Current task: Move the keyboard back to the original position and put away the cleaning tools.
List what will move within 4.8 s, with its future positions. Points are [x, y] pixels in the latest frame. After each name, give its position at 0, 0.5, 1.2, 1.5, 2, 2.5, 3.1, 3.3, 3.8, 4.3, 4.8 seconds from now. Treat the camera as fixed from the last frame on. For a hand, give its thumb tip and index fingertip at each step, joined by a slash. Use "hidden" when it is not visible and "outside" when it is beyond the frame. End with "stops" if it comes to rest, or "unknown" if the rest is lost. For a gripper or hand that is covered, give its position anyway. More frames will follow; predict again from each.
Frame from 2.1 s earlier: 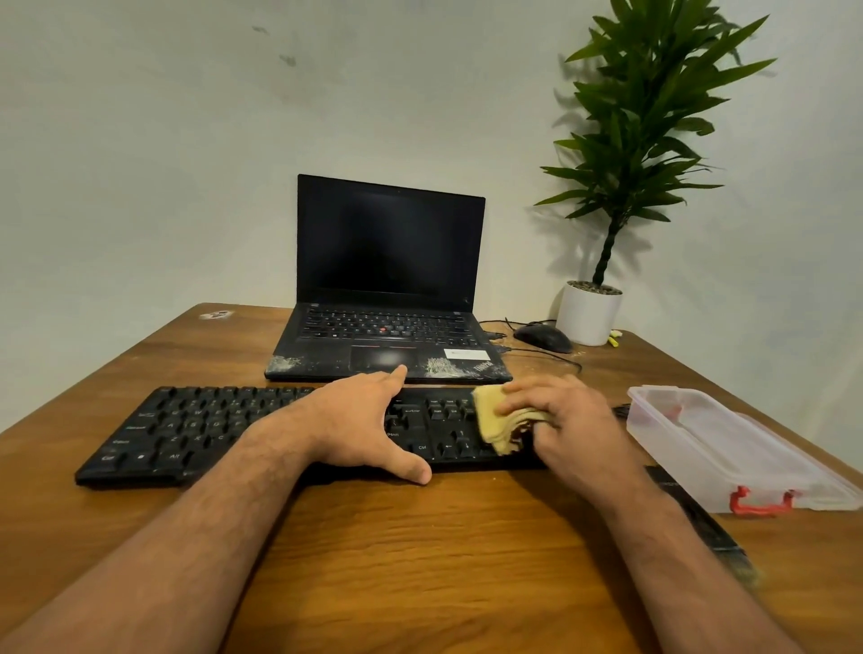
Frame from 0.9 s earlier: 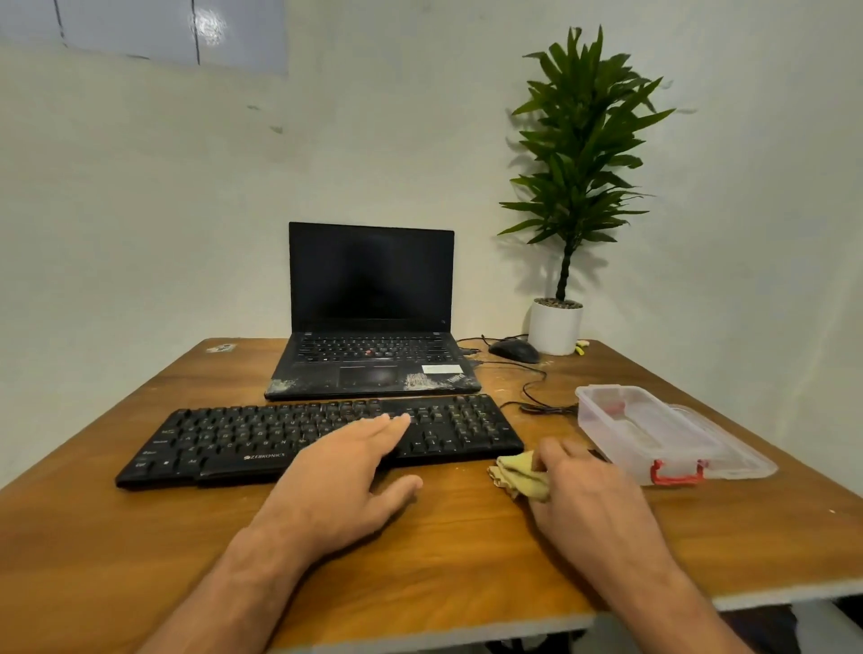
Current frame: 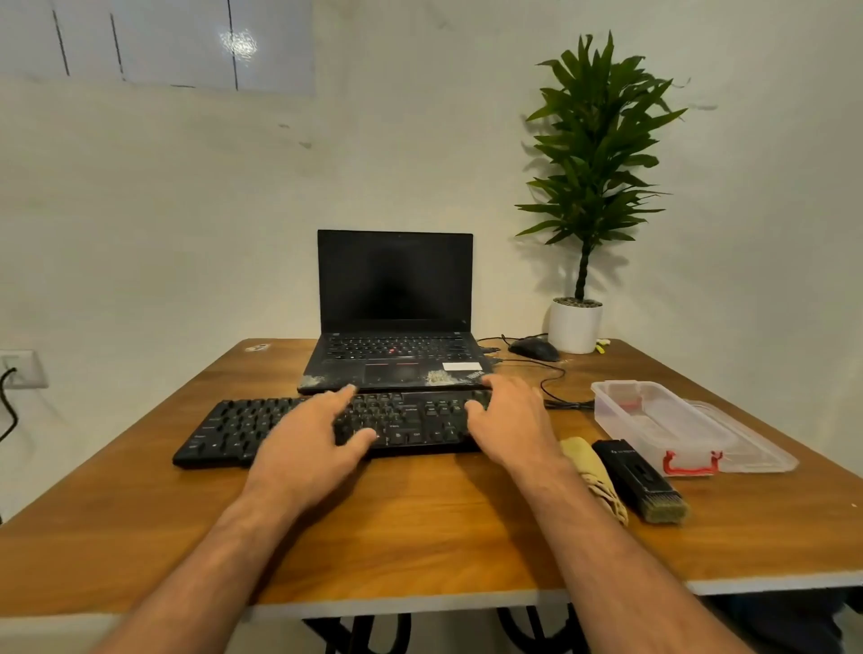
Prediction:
black external keyboard: [353, 425] [364, 426] [387, 397] [386, 395] [390, 392] [389, 391] stops
yellow cleaning cloth: [592, 476] [592, 476] [592, 476] [592, 476] [592, 476] [592, 476] [573, 480] [554, 454] [559, 398] [665, 380] [642, 417]
left hand: [378, 426]/[355, 374] [290, 403]/[217, 418] [335, 403]/[250, 373] [331, 426]/[248, 375] [334, 416]/[262, 383] [338, 410]/[266, 370] [514, 437]/[504, 414] [547, 411]/[536, 418] [555, 374]/[558, 379] [633, 355]/[625, 360] [617, 387]/[609, 381]
right hand: [468, 401]/[482, 375] [476, 395]/[503, 393] [495, 370]/[519, 364] [474, 384]/[511, 372] [483, 390]/[508, 374] [484, 394]/[500, 363] [572, 444]/[544, 436] [556, 418]/[537, 414] [568, 384]/[560, 379] [665, 364]/[668, 343] [644, 404]/[644, 397]

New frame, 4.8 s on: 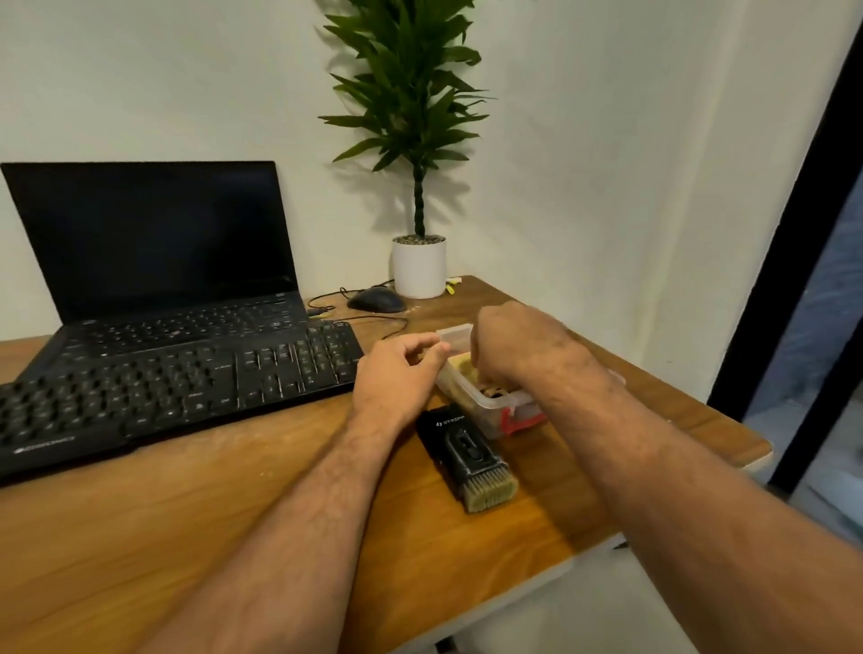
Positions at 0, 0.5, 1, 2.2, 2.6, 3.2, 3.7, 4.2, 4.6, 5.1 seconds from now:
black cleaning brush: [465, 457] [423, 432] [469, 336] [476, 370] stops
clear plastic lid: [564, 367] [564, 367] hidden [548, 354] [510, 265] [491, 354] [484, 356] stops
left hand: [446, 340]/[441, 332] [405, 354]/[399, 337] [389, 335]/[383, 311] [490, 420]/[457, 358] [498, 427]/[461, 360] [493, 420]/[441, 330] [489, 410]/[459, 358] [444, 332]/[428, 326] [456, 348]/[446, 351] [481, 349]/[467, 349]
right hand: [478, 354]/[480, 344] [420, 438]/[439, 420] [451, 357]/[475, 318] [547, 389]/[551, 393] [561, 284]/[552, 291] [542, 349]/[549, 355] [531, 355]/[533, 346] [533, 372]/[534, 359] [535, 373]/[532, 359] [532, 365]/[528, 362]

